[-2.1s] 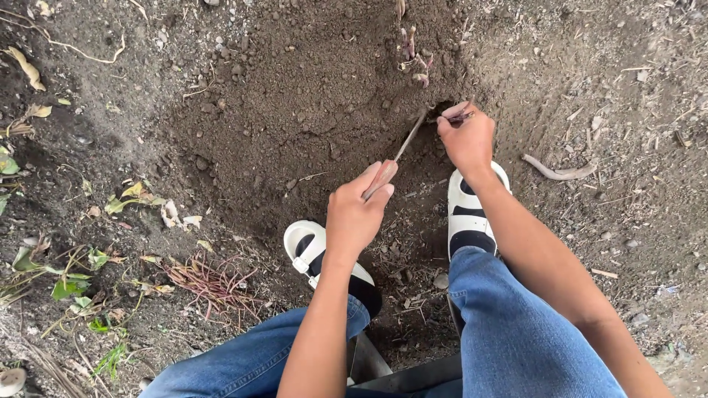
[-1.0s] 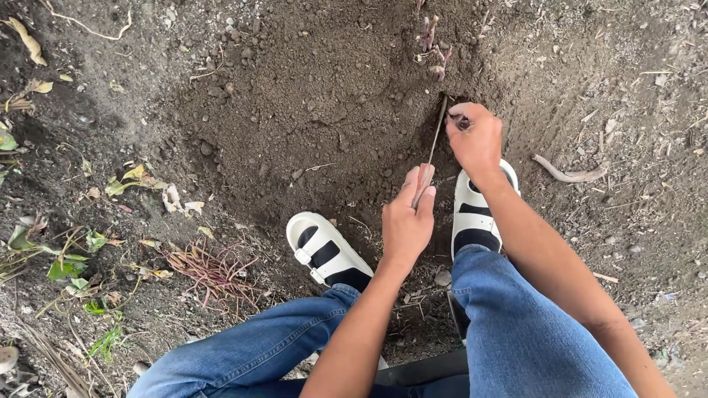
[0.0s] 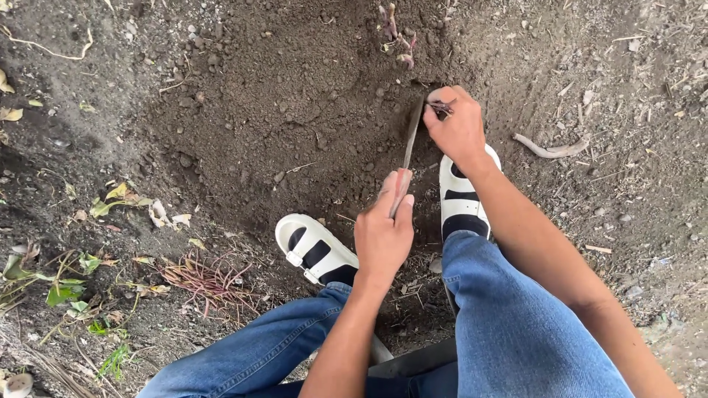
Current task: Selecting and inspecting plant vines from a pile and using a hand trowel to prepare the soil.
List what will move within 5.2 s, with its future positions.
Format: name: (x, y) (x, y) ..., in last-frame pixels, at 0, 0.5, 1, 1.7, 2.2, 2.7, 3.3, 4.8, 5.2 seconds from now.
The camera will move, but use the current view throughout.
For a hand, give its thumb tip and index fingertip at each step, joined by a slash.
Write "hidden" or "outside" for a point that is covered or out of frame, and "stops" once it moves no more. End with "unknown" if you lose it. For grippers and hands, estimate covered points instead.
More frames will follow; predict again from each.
knife-like trowel with wooden handle: (407, 161) (410, 141) (412, 119) (385, 149) (399, 156) (377, 145) (390, 134) (389, 128) (387, 143)
short purple cutting with pale buds: (408, 55) (408, 55) (408, 55) (408, 55) (408, 55) (408, 55) (410, 56) (416, 81) (424, 81)
left hand: (407, 199)/(395, 172) (407, 184)/(399, 155) (410, 164)/(405, 130) (389, 189)/(377, 162) (403, 195)/(388, 169) (384, 184)/(368, 154) (397, 174)/(385, 143) (390, 166)/(378, 135) (383, 183)/(368, 157)
right hand: (429, 108)/(431, 102) (425, 115)/(429, 106) (430, 110)/(432, 106) (429, 114)/(432, 99) (423, 118)/(424, 101) (428, 118)/(428, 102) (418, 76)/(416, 55) (425, 87)/(415, 76) (454, 112)/(439, 102)

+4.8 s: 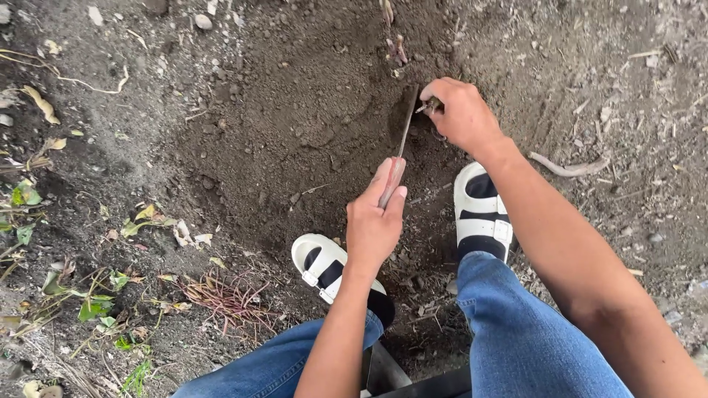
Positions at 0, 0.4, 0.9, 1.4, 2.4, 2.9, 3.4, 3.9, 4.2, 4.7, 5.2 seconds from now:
knife-like trowel with wooden handle: (400, 150) (395, 166) (352, 207) (361, 193) (332, 240) (317, 264) stops
reddish-purple vine stem: hidden hidden hidden hidden hidden hidden hidden hidden hidden (225, 345) (266, 324)
left hand: (400, 190)/(388, 160) (393, 207)/(378, 181) (360, 245)/(354, 214) (377, 227)/(362, 194) outside (239, 356)/(225, 354) (235, 311)/(226, 310) (241, 314)/(230, 307) (239, 323)/(229, 317) (247, 353)/(244, 339) (270, 327)/(266, 318)
right hand: (435, 112)/(425, 101) (465, 134)/(450, 125) (448, 182)/(447, 184) (392, 188)/(392, 194) outside (219, 383)/(224, 361) outside/(212, 386) outside/(215, 381) outside/(212, 385) (215, 397)/(217, 375) (214, 396)/(217, 375)

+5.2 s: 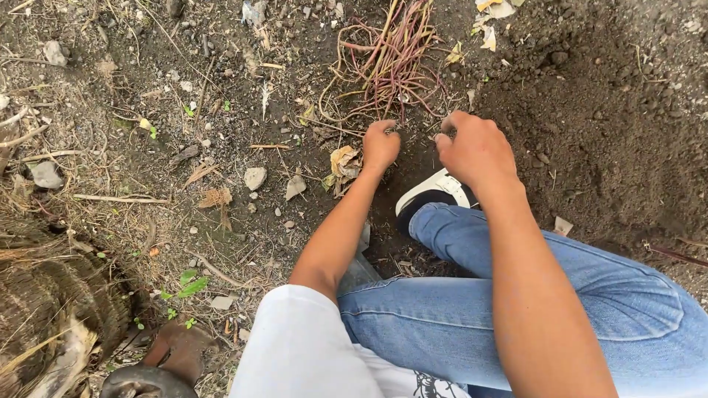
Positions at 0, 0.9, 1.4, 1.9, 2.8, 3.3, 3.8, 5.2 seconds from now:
reddish-purple vine stem: (393, 127) (447, 105) (460, 104) (459, 108) (455, 104) (462, 107) (465, 100) (464, 95)
longer reddish vine stem: hidden hidden hidden hidden (375, 102) (404, 91) (443, 74) (471, 70)
left hand: (395, 135)/(394, 123) (448, 119)/(449, 106) (458, 123)/(457, 100) (373, 135)/(376, 105) (391, 114)/(384, 115) (404, 100)/(413, 98) (438, 100)/(448, 95) (455, 107)/(458, 104)
right hand: (444, 138)/(446, 129) (459, 112)/(454, 111) (454, 108)/(454, 112) (460, 103)/(453, 102) (454, 105)/(453, 105) (463, 102)/(463, 108) (466, 98)/(456, 102) (463, 90)/(459, 90)

